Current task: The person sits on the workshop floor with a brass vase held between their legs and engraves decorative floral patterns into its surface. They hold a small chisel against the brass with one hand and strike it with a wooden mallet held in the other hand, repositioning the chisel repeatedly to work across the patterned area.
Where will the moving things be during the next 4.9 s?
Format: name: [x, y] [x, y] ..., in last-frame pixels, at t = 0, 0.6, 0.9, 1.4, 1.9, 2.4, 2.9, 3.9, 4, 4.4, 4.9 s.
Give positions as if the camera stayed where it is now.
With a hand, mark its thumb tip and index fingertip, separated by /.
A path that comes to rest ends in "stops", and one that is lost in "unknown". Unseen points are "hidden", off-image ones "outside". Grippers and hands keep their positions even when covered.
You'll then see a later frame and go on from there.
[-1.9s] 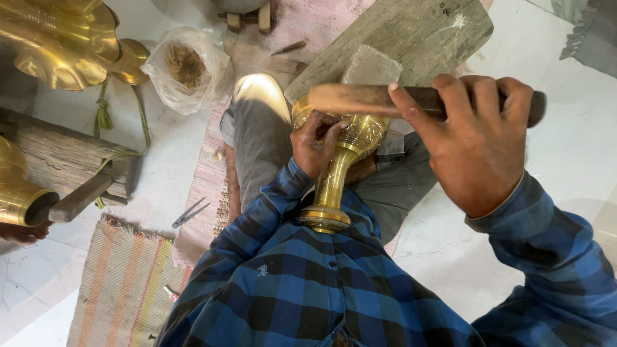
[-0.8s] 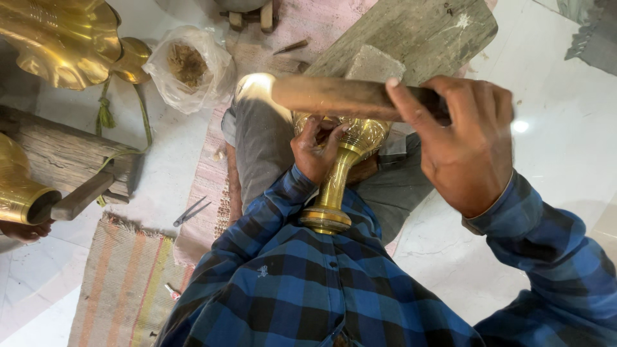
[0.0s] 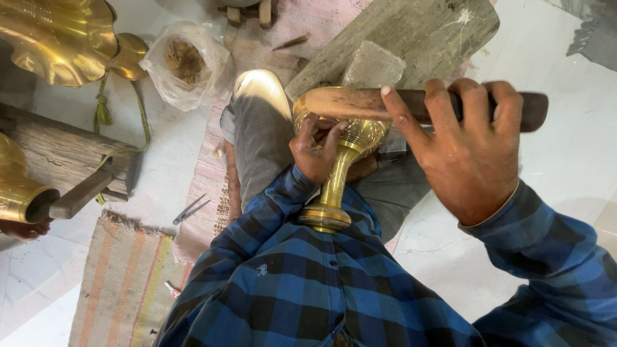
wooden mallet stick: [424, 106] [407, 112] [405, 115] [383, 120] [379, 127] [370, 127] [408, 121] [467, 168] [435, 163] [477, 168] [467, 164]
small metal chisel: [325, 123] hidden hidden hidden hidden hidden [314, 95] [391, 135] stops
left hand: [341, 127]/[330, 116] [339, 129]/[329, 119] [337, 129]/[327, 117] [338, 131]/[335, 126] [334, 134]/[332, 127] [337, 134]/[334, 124] [332, 112]/[313, 81] [372, 143]/[401, 130] [371, 144]/[397, 132] [372, 142]/[399, 129] [370, 139]/[398, 125]
right hand: [421, 111]/[395, 90] [412, 122]/[380, 101] [411, 123]/[379, 101] [394, 136]/[362, 115] [410, 137]/[371, 113] [395, 138]/[361, 121] [425, 155]/[436, 122] [430, 192]/[465, 173] [436, 195]/[455, 171] [441, 192]/[480, 172] [440, 189]/[476, 168]

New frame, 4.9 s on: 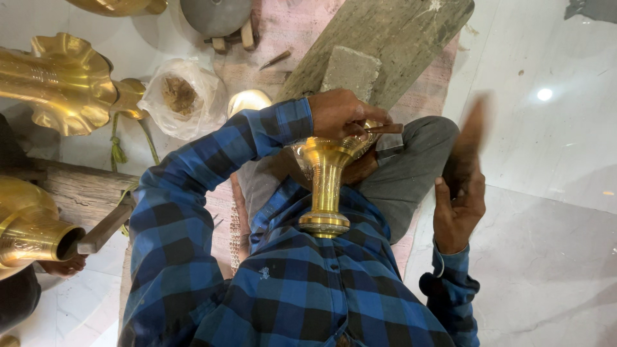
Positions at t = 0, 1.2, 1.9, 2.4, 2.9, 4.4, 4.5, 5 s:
wooden mallet stick: [466, 149] [402, 146] [473, 82] [457, 89] [455, 81] [395, 112] [393, 112] [390, 96]
small metal chisel: [383, 129] [367, 106] [365, 107] [364, 107] [362, 106] [333, 110] [332, 111] [330, 117]
left hand: [364, 139]/[389, 121] [359, 123]/[375, 96] [356, 123]/[377, 97] [355, 121]/[370, 89] [354, 120]/[366, 90] [341, 125]/[334, 99] [341, 126]/[332, 102] [338, 127]/[332, 110]
right hand: [442, 179]/[474, 153] [417, 177]/[423, 148] [460, 130]/[489, 87] [461, 132]/[482, 89] [459, 123]/[481, 76] [432, 139]/[416, 110] [437, 136]/[414, 110] [437, 116]/[408, 82]

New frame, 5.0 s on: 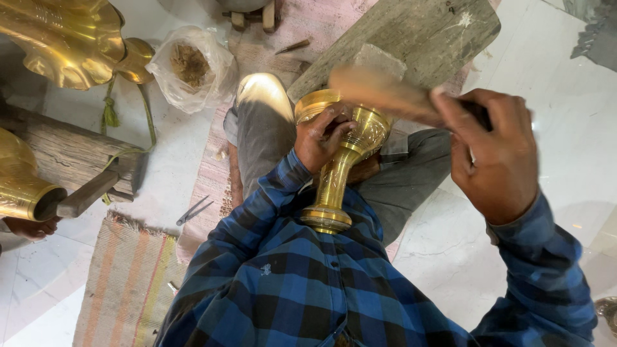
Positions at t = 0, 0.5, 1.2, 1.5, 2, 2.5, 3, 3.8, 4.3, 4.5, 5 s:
wooden mallet stick: [415, 101] [415, 95] [419, 96] [416, 103] [434, 115] [401, 142] [395, 157] [369, 164] [366, 161] [368, 161] [377, 162]
engraved brass vase: [339, 155] [339, 155] [339, 155] [339, 155] [339, 155] [339, 155] [339, 155] [335, 154] [332, 148] [331, 148] [328, 151]
small metal chisel: [342, 114] [344, 114] [342, 115] [341, 117] [340, 119] [296, 108] [270, 112] [303, 164] [302, 159] [303, 161] [295, 158]
left hand: [348, 125]/[347, 107] [350, 126]/[348, 103] [350, 125]/[346, 102] [346, 127]/[345, 103] [345, 129]/[345, 108] [304, 106]/[286, 85] [282, 118]/[266, 101] [325, 187]/[320, 170] [315, 176]/[322, 169] [313, 176]/[324, 170] [307, 164]/[313, 158]
right hand: [456, 129]/[437, 91] [463, 125]/[445, 92] [457, 137]/[446, 101] [455, 141]/[445, 105] [466, 152]/[476, 113] [418, 176]/[423, 145] [380, 177]/[396, 160] [355, 175]/[375, 153] [355, 173]/[375, 151] [354, 172]/[375, 151] [387, 169]/[387, 156]

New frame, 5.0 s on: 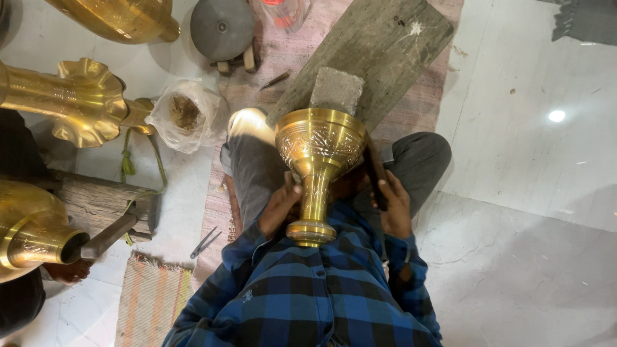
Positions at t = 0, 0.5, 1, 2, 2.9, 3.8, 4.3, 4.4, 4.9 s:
wooden mallet stick: [373, 173] [443, 131] [412, 121] [442, 66] [412, 99] [433, 73] [439, 73] [434, 72] [421, 93]
small metal chisel: [289, 181] [284, 129] [349, 107] stops
left hand: [300, 184]/[308, 179] [289, 142]/[285, 133] [341, 128]/[350, 99] [343, 129]/[355, 104] [343, 127]/[354, 101] [344, 127]/[354, 106] [344, 126]/[350, 97] [343, 127]/[352, 101] [343, 126]/[347, 96]
right hand: [383, 179]/[383, 167] [407, 178]/[428, 147] [420, 171]/[431, 132] [433, 127]/[444, 88] [442, 129]/[439, 89] [437, 129]/[435, 97] [440, 127]/[457, 84] [440, 127]/[445, 88] [439, 136]/[443, 94]

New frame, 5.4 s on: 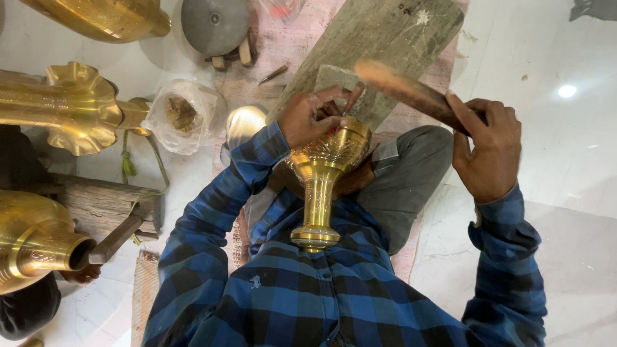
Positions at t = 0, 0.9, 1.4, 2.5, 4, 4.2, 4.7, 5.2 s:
wooden mallet stick: [422, 97] [418, 92] [416, 93] [402, 154] [380, 168] [380, 162] [427, 146] [398, 160]
small metal chisel: [353, 99] [353, 101] [354, 101] [218, 133] [279, 90] stops
small metal chisel: [273, 75] [273, 75] [273, 75] [273, 75] [278, 77] [273, 61] [242, 112] [280, 124]
left hand: [344, 122]/[349, 96] [347, 124]/[351, 95] [347, 124]/[352, 98] [236, 134]/[223, 128] [274, 68]/[272, 58] [272, 61]/[268, 51] [247, 121]/[250, 113] [285, 138]/[279, 117]
right hand: [458, 129]/[454, 95] [459, 117]/[452, 83] [456, 121]/[450, 82] [392, 174]/[395, 159] [370, 170]/[383, 153] [373, 170]/[385, 152] [411, 187]/[429, 169] [380, 184]/[397, 169]

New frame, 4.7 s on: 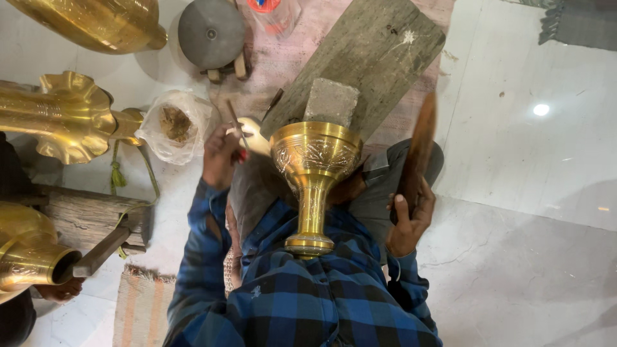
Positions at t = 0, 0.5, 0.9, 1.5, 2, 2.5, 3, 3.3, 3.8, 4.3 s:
wooden mallet stick: [415, 156] [388, 170] [364, 167] [371, 170] [370, 171] [383, 156] [418, 104] [414, 100] [403, 112] [415, 116]
small metal chisel: [236, 122] [274, 135] [292, 125] [325, 123] [316, 119] [332, 133] [340, 134] stops
left hand: [241, 131]/[244, 124] [279, 148]/[273, 128] [299, 137]/[296, 126] [329, 138]/[328, 122] [322, 133]/[324, 112] [336, 148]/[347, 127] [333, 145]/[349, 123] [334, 145]/[351, 122] stops
right hand: [401, 195]/[418, 179] [371, 194]/[387, 179] [366, 198]/[381, 174] [376, 199]/[389, 174] [372, 198]/[386, 173] [402, 190]/[407, 156] [415, 161]/[428, 116] [413, 153]/[421, 108] [411, 156]/[419, 115] [405, 164]/[417, 122]

